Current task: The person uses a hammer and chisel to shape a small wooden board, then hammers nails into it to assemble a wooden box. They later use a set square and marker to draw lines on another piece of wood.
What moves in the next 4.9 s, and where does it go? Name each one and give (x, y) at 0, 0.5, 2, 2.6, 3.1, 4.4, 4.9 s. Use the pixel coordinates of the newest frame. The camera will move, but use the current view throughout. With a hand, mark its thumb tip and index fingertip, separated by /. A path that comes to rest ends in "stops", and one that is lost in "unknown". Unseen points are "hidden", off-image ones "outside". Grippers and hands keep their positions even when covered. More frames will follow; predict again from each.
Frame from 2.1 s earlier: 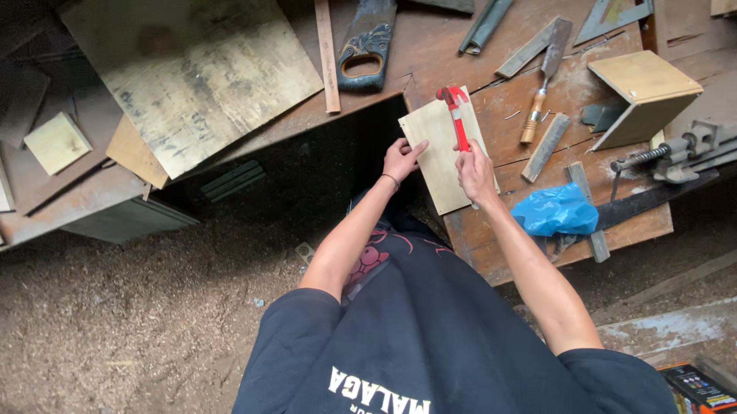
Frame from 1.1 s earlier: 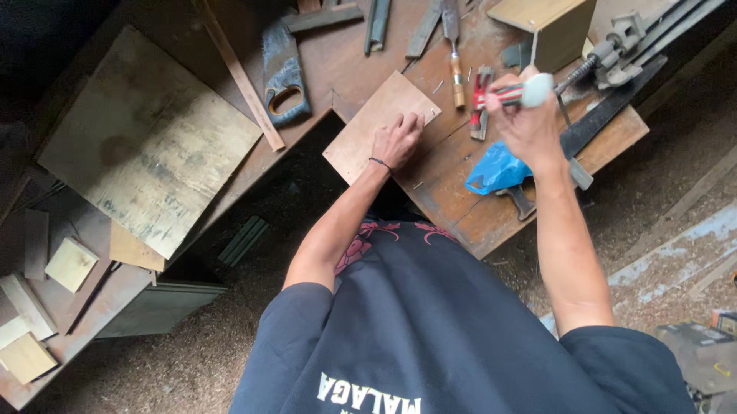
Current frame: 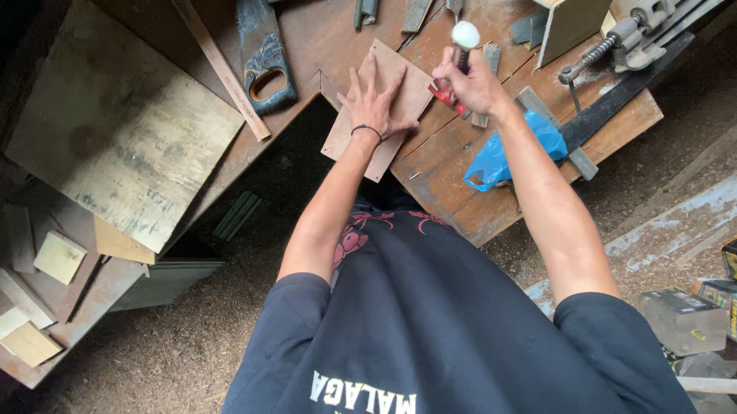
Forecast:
red claw hammer: (456, 71) (467, 86) (458, 83) (458, 89) (443, 63) (506, 78) (510, 86)
small rectangular plywood board: (378, 112) (399, 134) (401, 142) (398, 146) (394, 139) stops
left hand: (415, 129)/(404, 69) (422, 132)/(408, 79) (435, 117)/(401, 80) (430, 121)/(413, 77) (421, 100)/(395, 60) (427, 99)/(415, 59) (440, 81)/(439, 76)
right hand: (435, 71)/(451, 80) (452, 75)/(465, 90) (451, 50)/(460, 78) (445, 76)/(445, 88) (411, 53)/(421, 71) (533, 58)/(532, 82) (519, 61)/(516, 84)

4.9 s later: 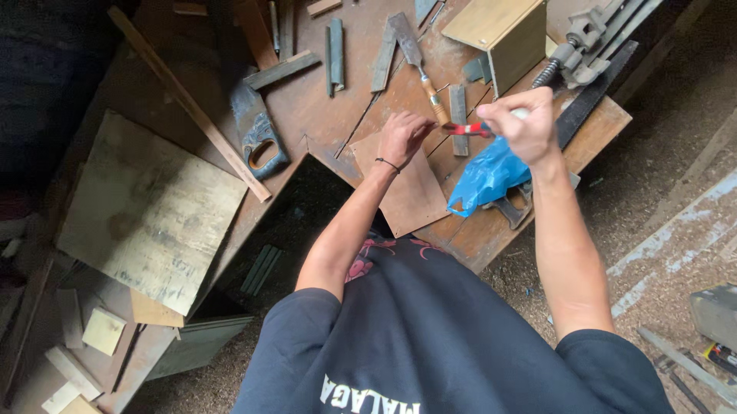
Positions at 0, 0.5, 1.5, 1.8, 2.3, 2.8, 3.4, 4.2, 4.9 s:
red claw hammer: (485, 127) (482, 122) (466, 119) (407, 94) (386, 94) (385, 103) (344, 114) stops
small rectangular plywood board: (400, 183) (400, 183) (395, 157) (352, 138) (303, 150) (297, 145) (271, 138) (255, 139) (210, 239)
marker pen: (274, 25) (274, 25) (274, 25) (274, 25) (274, 25) (274, 25) (274, 25) (264, 48) (161, 246)
left hand: (430, 129)/(428, 125) (398, 116)/(381, 96) (353, 106)/(353, 117) (295, 145)/(312, 149) (303, 204)/(304, 198) (297, 195)/(294, 183) (283, 192)/(276, 182) (275, 194)/(268, 186) (243, 272)/(235, 270)
right hand: (486, 106)/(489, 125) (450, 96)/(474, 116) (458, 52)/(472, 79) (478, 10)/(472, 52) (456, 42)/(461, 68) (428, 102)/(440, 94) (332, 57)/(326, 42) (311, 34)/(310, 22) (221, 214)/(225, 204)

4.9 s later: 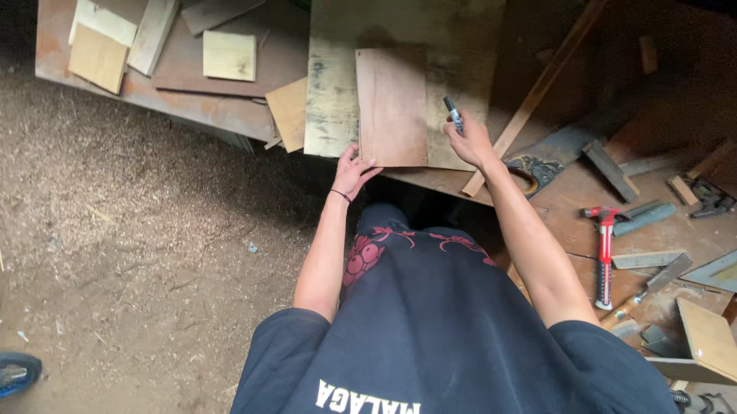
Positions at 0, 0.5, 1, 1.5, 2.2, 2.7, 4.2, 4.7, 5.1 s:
marker pen: (456, 117) (441, 96) (444, 95) (439, 98) (460, 114) (575, 221) (725, 283) (722, 273) (621, 185)
triangular metal speed square: (719, 274) hidden hidden hidden hidden hidden outside outside (593, 132)
left hand: (372, 160)/(366, 148) (358, 139)/(350, 140) (319, 23)/(320, 2) (305, 11)/outside (380, 56)/(388, 38) (506, 176)/(513, 173) (656, 241)/(658, 239) (669, 217)/(667, 203) (544, 110)/(539, 100)
right hand: (445, 125)/(451, 121) (431, 117)/(447, 97) (430, 103)/(451, 98) (421, 111)/(444, 102) (443, 121)/(460, 116) (561, 211)/(569, 215) (703, 251)/(720, 264) (695, 248)/(712, 265) (579, 184)/(607, 183)

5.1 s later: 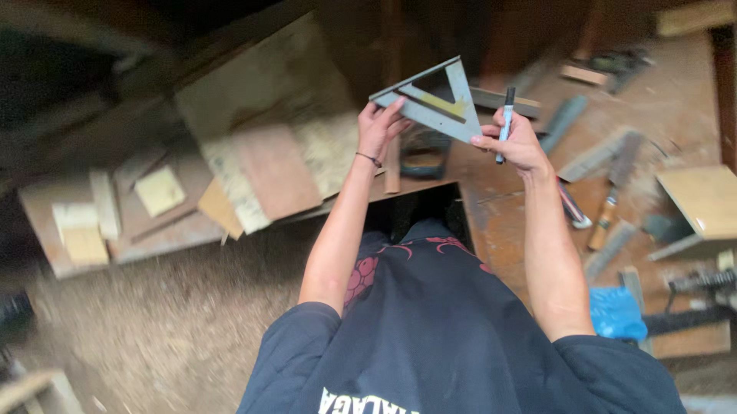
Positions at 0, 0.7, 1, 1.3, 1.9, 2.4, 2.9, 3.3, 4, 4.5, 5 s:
marker pen: (506, 125) (355, 102) (345, 107) (329, 100) (310, 118) (311, 120) (312, 124) (312, 126) (309, 119) (323, 105) (343, 97)
triangular metal speed square: (438, 101) (307, 150) (299, 155) (294, 151) (292, 153) (287, 145) (289, 150) (290, 151) (292, 154) (297, 146) (340, 135)
left hand: (399, 103)/(395, 95) (306, 188)/(297, 174) (302, 189)/(287, 179) (306, 183)/(289, 184) (312, 173)/(307, 186) (298, 169)/(282, 177) (311, 165)/(275, 129) (311, 163)/(274, 130) (283, 169)/(259, 154) (293, 169)/(278, 154) (343, 171)/(339, 169)
right hand: (475, 144)/(499, 128) (336, 115)/(347, 102) (329, 122)/(339, 109) (317, 120)/(328, 106) (304, 144)/(302, 123) (304, 146)/(305, 125) (306, 151)/(308, 125) (310, 153)/(313, 131) (305, 147)/(308, 120) (310, 131)/(319, 109) (342, 117)/(344, 105)

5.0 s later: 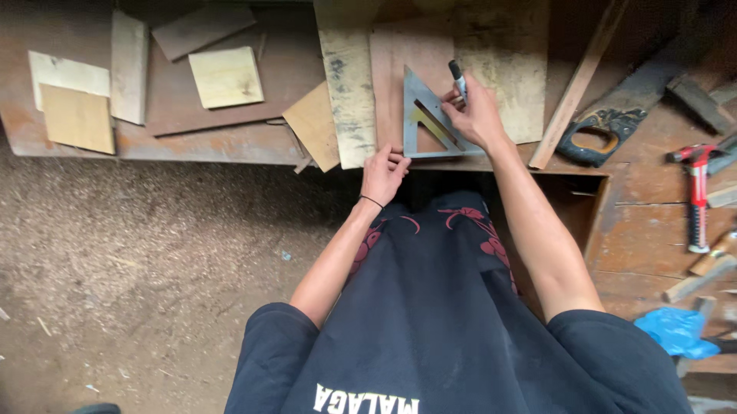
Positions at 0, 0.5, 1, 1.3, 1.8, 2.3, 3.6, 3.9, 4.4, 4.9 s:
marker pen: (461, 84) (451, 102) (450, 103) (451, 104) (452, 104) (451, 102) (404, 115) (390, 121) (420, 118) (410, 97)
triangular metal speed square: (431, 124) (428, 132) (432, 130) (432, 131) (433, 131) (434, 131) (417, 136) stops
left hand: (407, 160)/(402, 154) (408, 165)/(404, 161) (415, 169)/(415, 144) (415, 167)/(419, 147) (414, 165)/(418, 146) (415, 165)/(419, 144) (395, 110)/(403, 106) (376, 112)/(385, 110) (343, 118)/(339, 112) (385, 134)/(384, 125)
right hand: (444, 105)/(457, 94) (439, 130)/(450, 112) (441, 129)/(450, 110) (443, 128)/(452, 110) (444, 129)/(452, 111) (445, 126)/(454, 108) (400, 121)/(406, 122) (388, 119)/(403, 133) (420, 108)/(412, 111) (413, 90)/(410, 85)

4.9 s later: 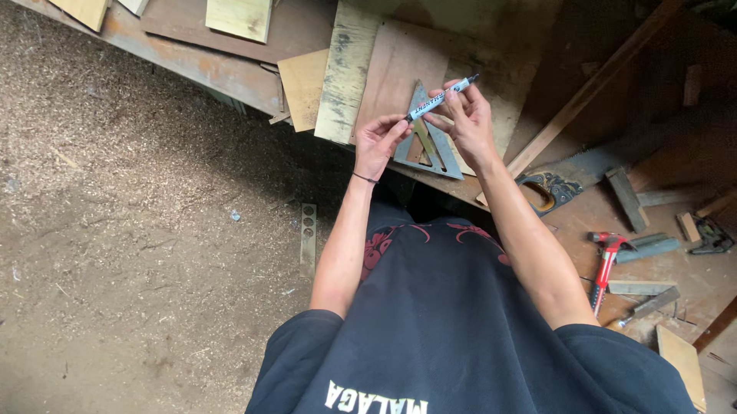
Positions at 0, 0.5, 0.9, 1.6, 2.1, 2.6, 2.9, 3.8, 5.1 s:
marker pen: (441, 99) (446, 124) (465, 116) (517, 117) (505, 92) (510, 92) (529, 96) (514, 88) (495, 96)
triangular metal speed square: (424, 140) (424, 140) (434, 142) (461, 141) (467, 139) (469, 137) (472, 136) (468, 90) (465, 89)
left hand: (401, 126)/(403, 117) (419, 150)/(419, 143) (438, 151)/(426, 130) (450, 175)/(453, 107) (458, 170)/(471, 115) (460, 170)/(471, 115) (461, 169)/(469, 125) (466, 125)/(452, 112) (443, 126)/(456, 41)
right hand: (450, 94)/(446, 88) (450, 119)/(447, 113) (472, 103)/(482, 92) (521, 89)/(497, 106) (485, 80)/(487, 80) (489, 76)/(492, 81) (507, 77)/(505, 90) (484, 85)/(507, 72) (481, 87)/(502, 77)

